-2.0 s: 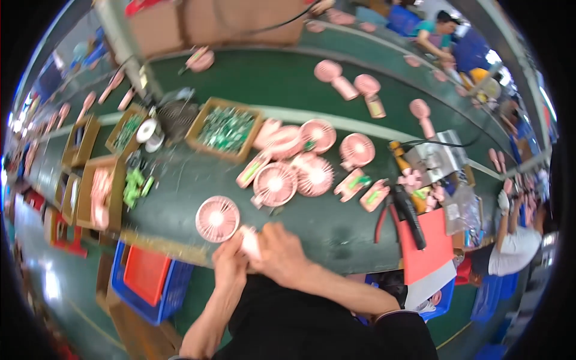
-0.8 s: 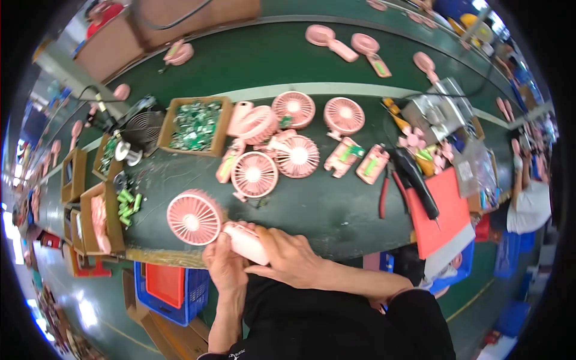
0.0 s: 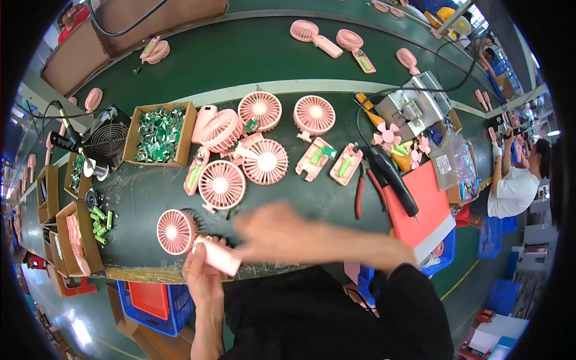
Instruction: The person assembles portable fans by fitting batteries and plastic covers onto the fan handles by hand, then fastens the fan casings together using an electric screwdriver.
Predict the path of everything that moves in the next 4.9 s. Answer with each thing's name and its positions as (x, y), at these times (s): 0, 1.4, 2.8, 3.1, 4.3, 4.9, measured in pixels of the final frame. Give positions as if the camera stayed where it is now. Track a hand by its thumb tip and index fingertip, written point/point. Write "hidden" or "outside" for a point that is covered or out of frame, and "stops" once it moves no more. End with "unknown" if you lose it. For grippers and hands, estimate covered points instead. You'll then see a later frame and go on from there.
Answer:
pink handheld fan: (195, 242) (159, 244) (167, 246) (177, 247) (278, 215) (317, 197)
pink fan with open handle: (156, 51) (156, 51) (229, 128) (221, 153) (244, 139) (244, 139)
left hand: (197, 247)/(203, 238) (175, 256)/(171, 245) (187, 269)/(187, 255) (200, 273)/(196, 256) (279, 255)/(282, 240) (298, 220)/(324, 218)
right hand: (248, 231)/(252, 216) (308, 95)/(316, 78) (260, 144)/(224, 112) (239, 191)/(213, 161) (277, 244)/(264, 229) (318, 224)/(299, 202)

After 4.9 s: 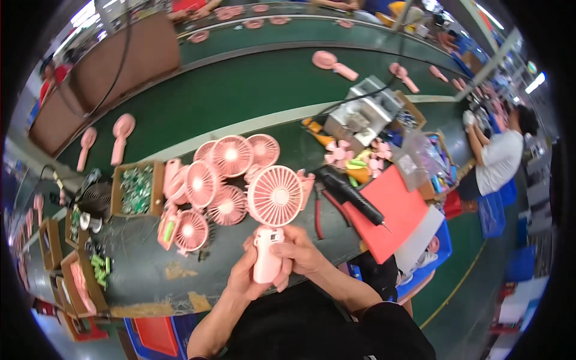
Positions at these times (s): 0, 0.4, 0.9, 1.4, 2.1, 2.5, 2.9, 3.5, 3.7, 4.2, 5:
pink handheld fan: (272, 223) (285, 230) (276, 216) (271, 217) (303, 148) (306, 154) (309, 153) (320, 146) (324, 146) (305, 154) (300, 152)
black electric screwdriver: (349, 195) (349, 195) (366, 171) (399, 78) (382, 88) (379, 91) (371, 91) (351, 105) (355, 103) (407, 92) (370, 90)
left hand: (256, 245)/(284, 241) (286, 271)/(295, 243) (289, 248)/(283, 229) (288, 246)/(280, 232) (326, 170)/(317, 156) (326, 171)/(318, 157) (328, 170)/(320, 156) (327, 168)/(321, 151) (331, 167)/(326, 152) (325, 175)/(318, 160) (319, 165)/(312, 156)
right hand: (275, 247)/(258, 229) (323, 229)/(323, 195) (356, 181)/(360, 153) (414, 68)/(397, 56) (389, 64)/(379, 58) (416, 87)/(375, 57) (389, 90)/(366, 62) (381, 94)/(357, 75) (382, 93)/(360, 76) (421, 76)/(412, 67) (388, 74)/(368, 62)

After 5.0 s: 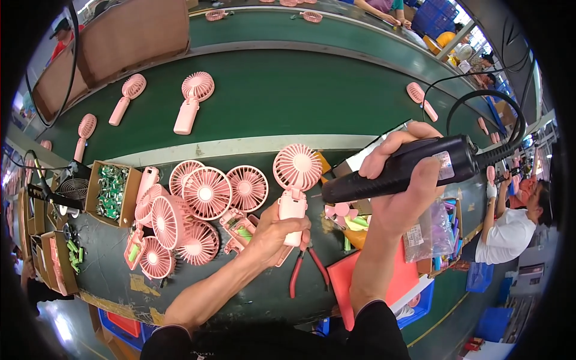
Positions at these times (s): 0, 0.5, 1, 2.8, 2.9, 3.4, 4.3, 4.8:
pink handheld fan: (294, 190) (293, 190) (303, 191) (229, 129) (208, 110) (243, 105) stops
pink handheld fan: (128, 97) (128, 97) (128, 97) (128, 97) (128, 97) (198, 76) (114, 186) (116, 276)
black electric screwdriver: (402, 171) (374, 164) (372, 177) (442, 222) (440, 222) (439, 207) (423, 203) (319, 232)
left hand: (308, 223)/(305, 206) (307, 225)/(303, 205) (314, 226)/(314, 203) (228, 149)/(235, 155) (205, 114)/(215, 126) (198, 94)/(193, 89) (113, 219)/(121, 212) (130, 290)/(137, 279)
right hand: (438, 159)/(414, 121) (392, 143)/(387, 116) (410, 163)/(389, 126) (493, 238)/(482, 180) (485, 231)/(470, 173) (475, 225)/(463, 171) (466, 201)/(453, 164) (314, 200)/(316, 178)

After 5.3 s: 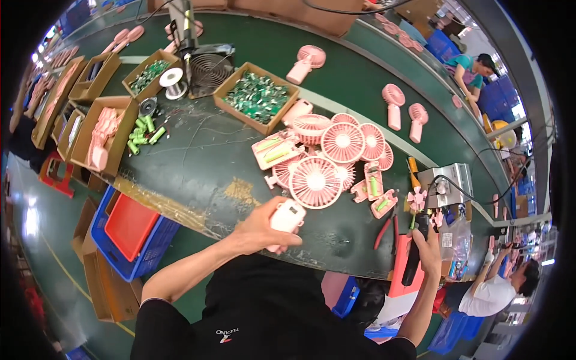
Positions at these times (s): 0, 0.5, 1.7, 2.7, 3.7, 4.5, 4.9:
pink handheld fan: (303, 200) (314, 226) (323, 224) (318, 230) (321, 228) (313, 232) (282, 248)
black electric screwdriver: (416, 250) (399, 223) (413, 218) (414, 236) stops
pink plastic handle cover: (286, 221) (294, 248) (302, 235) (292, 236) (290, 235) (221, 196) (221, 196)
left hand: (296, 232)/(297, 215) (297, 243)/(325, 236) (301, 244)/(312, 218) (285, 249)/(286, 229) (288, 247)/(290, 226) (287, 251)/(289, 223) (282, 254)/(280, 258)
right hand: (412, 229)/(415, 223) (414, 225)/(411, 182) (407, 228)/(419, 213) (320, 248)/(316, 215) (321, 246)/(317, 213) (319, 245)/(312, 212) (300, 251)/(277, 225)

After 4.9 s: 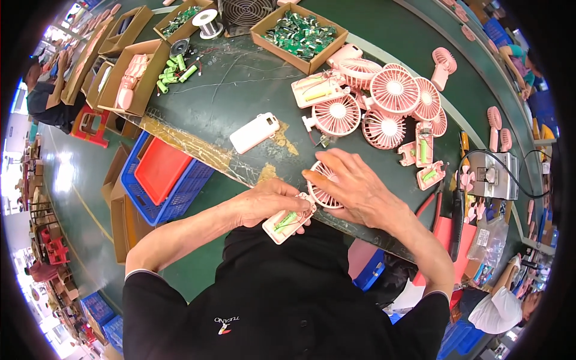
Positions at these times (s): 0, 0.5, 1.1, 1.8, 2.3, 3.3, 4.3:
pink handheld fan: (311, 198) (310, 195) (315, 194) (318, 190) stops
left hand: (312, 208)/(309, 213) (309, 205)/(311, 212) (307, 198)/(311, 206) (309, 191)/(318, 200) (310, 192)/(318, 200) (312, 197)/(317, 205) (315, 193)/(317, 205)
right hand: (333, 209)/(311, 173) (321, 220)/(320, 212) (315, 215)/(317, 210) (322, 213)/(323, 204) (318, 215)/(325, 205) (328, 215)/(329, 213) (325, 213)/(325, 211)

